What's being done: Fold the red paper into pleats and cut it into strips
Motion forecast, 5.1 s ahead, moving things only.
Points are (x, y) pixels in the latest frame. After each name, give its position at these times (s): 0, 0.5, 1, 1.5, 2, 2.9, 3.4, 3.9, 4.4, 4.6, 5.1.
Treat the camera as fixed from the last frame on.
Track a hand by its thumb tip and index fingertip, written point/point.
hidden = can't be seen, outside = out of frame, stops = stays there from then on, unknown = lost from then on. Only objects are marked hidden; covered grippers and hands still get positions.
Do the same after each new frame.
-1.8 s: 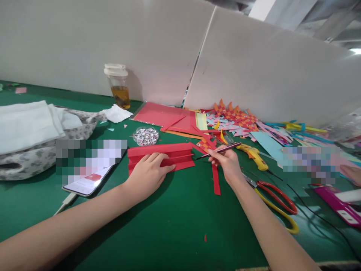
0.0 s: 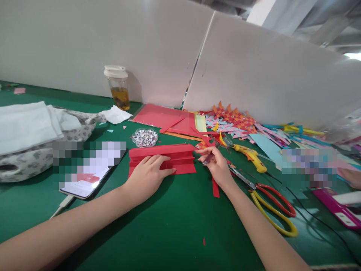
pleated red paper: (162, 157) (168, 158) (180, 135) (161, 145) (164, 144) (166, 145) (155, 152) (157, 149) (171, 146) (174, 143) (189, 150)
magenta craft knife: (209, 158) (215, 157) (215, 165) (207, 167) (210, 166) (209, 165) (205, 167) (209, 166) (223, 158) (230, 157) (246, 156)
left hand: (163, 171)/(175, 171) (168, 173)/(173, 172) (181, 176)/(179, 179) (177, 172)/(173, 179) (178, 175)/(176, 179) (180, 183)/(179, 178) (181, 180)/(181, 180) (182, 185)/(182, 187) (164, 167)/(164, 156) (150, 147)/(150, 145) (170, 164)/(172, 161)
right hand: (202, 156)/(204, 153) (198, 157)/(211, 160) (195, 161)/(208, 167) (187, 168)/(199, 174) (190, 165)/(203, 172) (190, 162)/(203, 166) (185, 168)/(198, 175) (188, 167)/(200, 174) (201, 158)/(215, 164) (206, 156)/(221, 160) (226, 149)/(241, 154)

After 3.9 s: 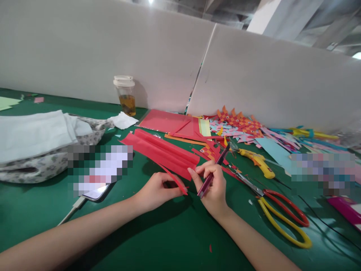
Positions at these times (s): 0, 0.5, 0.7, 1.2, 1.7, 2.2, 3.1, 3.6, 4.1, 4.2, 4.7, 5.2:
pleated red paper: (162, 154) (175, 151) (179, 148) (194, 155) (189, 160) (185, 155) (189, 135) (194, 160) (184, 161) stops
magenta craft knife: (214, 171) (227, 163) (234, 162) (251, 161) (223, 169) (208, 170) (223, 168) (237, 162) (239, 155) (241, 157) (212, 168) (205, 165)
left hand: (186, 190)/(187, 192) (170, 171)/(169, 161) (156, 152)/(156, 150) (175, 169)/(176, 166) (172, 176)/(171, 174) (174, 171)/(175, 168) (175, 166)/(175, 156) (173, 174)/(173, 171) (169, 174)/(165, 175) (170, 175)/(169, 173) (170, 176)/(173, 170) (170, 176)/(173, 170)
right hand: (192, 172)/(205, 179) (206, 163)/(219, 169) (211, 161)/(225, 165) (230, 154)/(245, 159) (206, 168)/(217, 172) (194, 176)/(204, 178) (215, 158)/(212, 159) (224, 155)/(236, 154) (234, 152)/(242, 154) (242, 153)/(235, 153) (209, 159)/(204, 168) (194, 164)/(196, 170)

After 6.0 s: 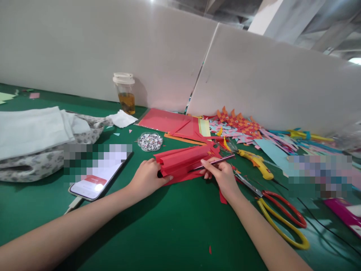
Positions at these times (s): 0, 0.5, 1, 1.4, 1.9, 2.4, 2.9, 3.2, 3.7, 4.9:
magenta craft knife: (213, 163) (225, 175) (248, 198) (208, 163) (202, 164) (207, 162) (202, 164) (206, 162) (201, 164) (208, 161)

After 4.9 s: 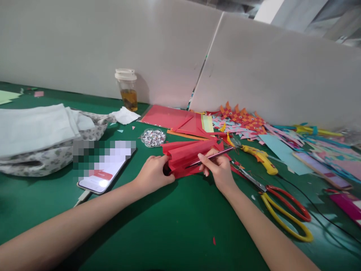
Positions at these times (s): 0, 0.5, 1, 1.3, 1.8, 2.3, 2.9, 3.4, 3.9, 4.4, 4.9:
magenta craft knife: (212, 157) (215, 156) (214, 156) (207, 159) (208, 159) (215, 155) (213, 155) (217, 152) (216, 154) (204, 158) (205, 160)
right hand: (200, 156)/(205, 163) (202, 155)/(207, 162) (201, 155)/(207, 163) (196, 158)/(202, 166) (196, 159)/(203, 166) (203, 154)/(209, 161) (199, 154)/(205, 162) (203, 151)/(209, 158) (200, 153)/(206, 160) (192, 157)/(197, 164) (194, 158)/(199, 164)

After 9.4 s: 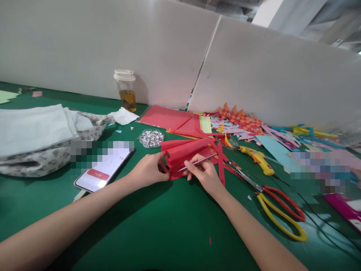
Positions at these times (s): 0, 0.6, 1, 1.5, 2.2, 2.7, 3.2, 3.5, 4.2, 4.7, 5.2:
pleated red paper: (187, 156) (188, 156) (188, 155) (188, 156) (186, 151) (186, 149) (187, 150) (184, 145) (183, 141) (188, 149) (195, 158)
magenta craft knife: (197, 162) (198, 163) (198, 164) (199, 174) (221, 181) (193, 177) (188, 183) (189, 185) (236, 172) (195, 167) (195, 179)
narrow red paper strip: hidden hidden hidden hidden (186, 170) (182, 169) (177, 171) (193, 170) (232, 165) (246, 184) (246, 184)
left hand: (167, 175)/(171, 165) (168, 175)/(171, 165) (168, 175)/(171, 164) (167, 173)/(172, 162) (172, 169)/(169, 162) (179, 167)/(169, 161) (177, 169)/(168, 163) (173, 161)/(162, 158) (173, 159)/(164, 158) (174, 168)/(171, 165) (174, 166)/(159, 165)
right hand: (187, 162)/(192, 167) (188, 163)/(192, 167) (186, 165)/(191, 170) (184, 173)/(188, 179) (203, 169)/(201, 167) (185, 175)/(179, 176) (184, 175)/(179, 182) (186, 177)/(179, 184) (226, 162)/(228, 160) (196, 166)/(190, 165) (192, 174)/(187, 175)

